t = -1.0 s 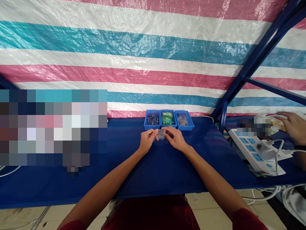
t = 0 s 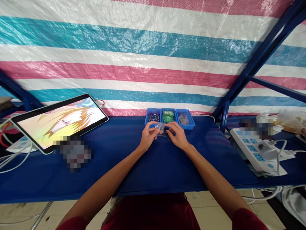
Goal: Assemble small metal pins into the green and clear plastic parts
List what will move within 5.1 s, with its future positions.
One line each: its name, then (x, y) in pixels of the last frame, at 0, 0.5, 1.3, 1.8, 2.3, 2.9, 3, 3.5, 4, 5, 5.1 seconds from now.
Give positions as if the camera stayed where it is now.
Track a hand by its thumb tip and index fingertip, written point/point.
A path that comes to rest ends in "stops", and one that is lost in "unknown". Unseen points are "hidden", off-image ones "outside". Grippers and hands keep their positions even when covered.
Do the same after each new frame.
small clear plastic bag: (160, 128) (164, 131) (164, 131) (163, 130) (164, 132) (161, 131) (162, 131) (163, 130) (180, 118) hidden hidden
left hand: (160, 130)/(158, 124) (162, 131)/(161, 130) (162, 132)/(162, 134) (160, 130)/(161, 130) (162, 132)/(163, 130) (158, 128)/(159, 128) (159, 129)/(160, 128) (160, 131)/(160, 132) (156, 128)/(158, 129) (161, 132)/(163, 134) (161, 132)/(163, 134)
right hand: (168, 131)/(163, 127) (167, 130)/(164, 132) (167, 129)/(166, 130) (169, 129)/(163, 129) (167, 129)/(165, 130) (167, 131)/(162, 130) (167, 130)/(164, 130) (167, 130)/(166, 133) (180, 119)/(179, 119) (173, 138)/(175, 138) (172, 136)/(175, 138)

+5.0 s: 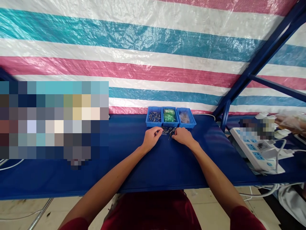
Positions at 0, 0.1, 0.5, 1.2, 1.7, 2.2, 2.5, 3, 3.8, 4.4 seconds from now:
left hand: (162, 131)/(163, 132) (162, 131)/(163, 132) (163, 132)/(165, 126) (161, 130)/(162, 130) (160, 129)/(162, 129) (161, 128)/(161, 131) (161, 129)/(161, 133) (161, 129)/(162, 128) (160, 129)/(161, 132) (160, 130)/(162, 130)
right hand: (173, 136)/(175, 137) (173, 135)/(175, 136) (169, 132)/(169, 134) (167, 130)/(166, 130) (166, 130)/(165, 130) (166, 129)/(165, 129) (166, 130)/(164, 130) (166, 129)/(166, 135) (165, 131)/(163, 132) (165, 131)/(163, 131)

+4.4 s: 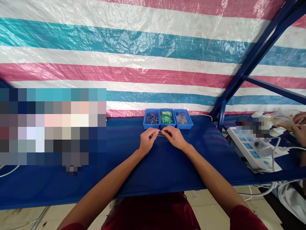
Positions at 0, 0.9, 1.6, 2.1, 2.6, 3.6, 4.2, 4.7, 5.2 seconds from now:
left hand: (157, 132)/(160, 132) (154, 129)/(158, 130) (156, 130)/(157, 127) (158, 131)/(160, 126) (157, 131)/(158, 125) (156, 129)/(155, 138) (158, 132)/(159, 132) (157, 131)/(159, 129) (156, 130)/(156, 127)

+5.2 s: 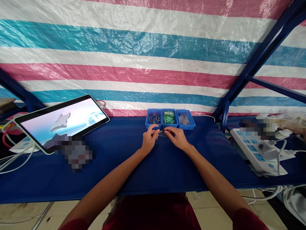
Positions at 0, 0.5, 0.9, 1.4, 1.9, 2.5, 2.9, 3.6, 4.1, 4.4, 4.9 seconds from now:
left hand: (158, 130)/(158, 127) (160, 131)/(159, 127) (161, 131)/(162, 132) (160, 131)/(162, 130) (158, 122)/(159, 119) (161, 135)/(163, 136) (161, 136)/(163, 136) (162, 136)/(163, 137) (162, 136)/(163, 137) (162, 136)/(163, 137) (161, 133)/(162, 133)
right hand: (165, 132)/(163, 131) (164, 134)/(162, 135) (165, 131)/(163, 134) (168, 129)/(165, 128) (170, 130)/(169, 132) (166, 141)/(170, 135) (166, 141)/(170, 137) (166, 141)/(170, 139) (170, 140)/(169, 138) (168, 142)/(169, 139) (168, 137)/(167, 138)

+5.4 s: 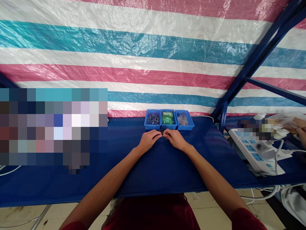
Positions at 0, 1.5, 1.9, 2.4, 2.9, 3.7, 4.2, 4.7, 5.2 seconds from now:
left hand: (161, 135)/(162, 135) (159, 132)/(159, 132) (158, 131)/(158, 135) (159, 133)/(160, 132) (157, 132)/(158, 133) (159, 132)/(161, 131) (159, 132)/(158, 130) (160, 132)/(159, 130) (158, 131)/(158, 135)

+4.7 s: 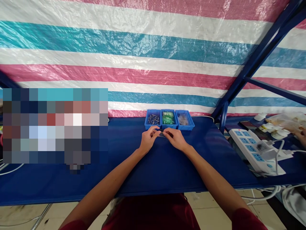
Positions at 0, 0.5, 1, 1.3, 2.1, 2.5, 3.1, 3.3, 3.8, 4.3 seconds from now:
left hand: (160, 132)/(159, 130) (158, 131)/(158, 135) (160, 133)/(160, 131) (158, 131)/(158, 130) (160, 131)/(160, 132) (158, 129)/(158, 131) (159, 131)/(159, 127) (160, 131)/(159, 128) (160, 132)/(160, 130) (155, 119)/(155, 124)

